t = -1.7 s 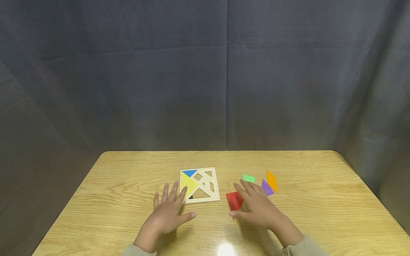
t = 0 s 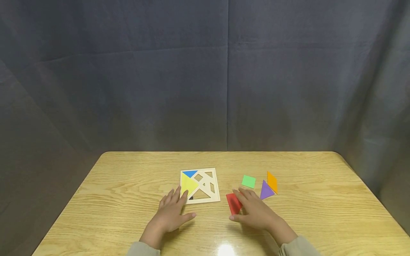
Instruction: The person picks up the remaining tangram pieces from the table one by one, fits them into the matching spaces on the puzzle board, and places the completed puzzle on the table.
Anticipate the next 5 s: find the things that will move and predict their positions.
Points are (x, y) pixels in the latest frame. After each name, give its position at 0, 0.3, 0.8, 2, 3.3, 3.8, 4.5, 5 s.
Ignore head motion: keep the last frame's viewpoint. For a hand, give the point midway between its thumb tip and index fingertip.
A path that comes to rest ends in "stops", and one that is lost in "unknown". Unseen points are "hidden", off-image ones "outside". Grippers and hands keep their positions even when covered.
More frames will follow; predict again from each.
right hand: (231, 199) (232, 200) (232, 201) (233, 200) (234, 199) (234, 200) (235, 199) (239, 197)

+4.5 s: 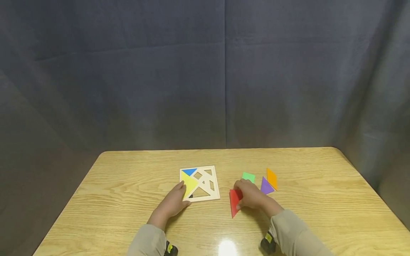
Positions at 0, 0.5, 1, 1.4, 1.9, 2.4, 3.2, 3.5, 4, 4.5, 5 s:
large red triangle tangram piece: (236, 200) (238, 203) (239, 205) (236, 205) (231, 201) (227, 198) (221, 191) (218, 190) (214, 190) (211, 190) (208, 192)
right hand: (235, 197) (239, 194) (240, 194) (240, 193) (235, 191) (231, 188) (225, 184) (223, 183) (219, 182) (216, 183) (212, 184)

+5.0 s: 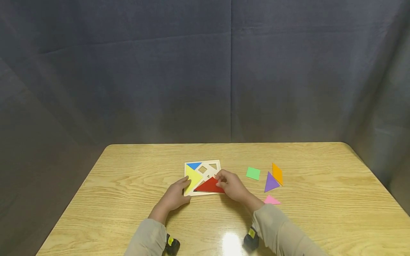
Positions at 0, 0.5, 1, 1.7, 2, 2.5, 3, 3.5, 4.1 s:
large red triangle tangram piece: (212, 186) (208, 187) (207, 186) (206, 187) (204, 188) stops
right hand: (216, 179) (213, 180) (211, 180) (210, 180) (209, 180) (208, 179) (206, 176) stops

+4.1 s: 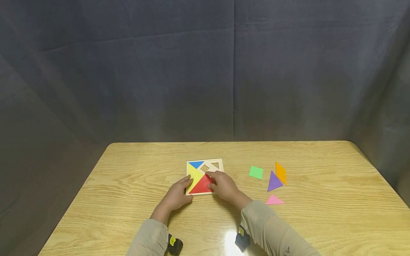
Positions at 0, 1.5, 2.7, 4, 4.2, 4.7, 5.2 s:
right hand: (207, 176) (207, 179) (208, 181) (213, 183) (214, 182) (218, 180) (225, 179)

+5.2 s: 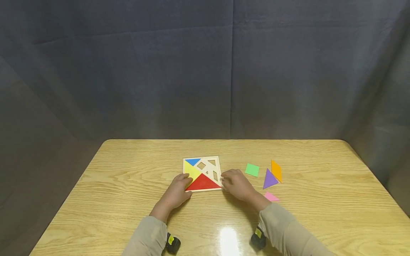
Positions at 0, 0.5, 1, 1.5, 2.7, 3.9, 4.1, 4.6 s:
right hand: (222, 176) (229, 174) (236, 172) (243, 171) (261, 167) (269, 165) stops

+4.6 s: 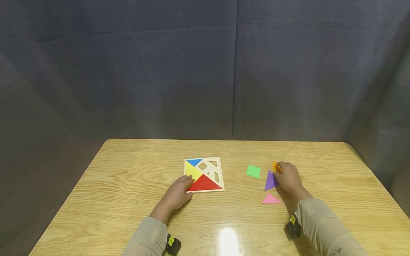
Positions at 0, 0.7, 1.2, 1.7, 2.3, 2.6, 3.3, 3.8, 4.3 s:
orange parallelogram tangram piece: (277, 169) (276, 169) (275, 169) (275, 169) (275, 169) (274, 170) (268, 172) (260, 173) (252, 173)
right hand: (273, 167) (275, 167) (275, 169) (275, 168) (274, 165) (273, 165) (266, 165) (259, 166) (252, 166)

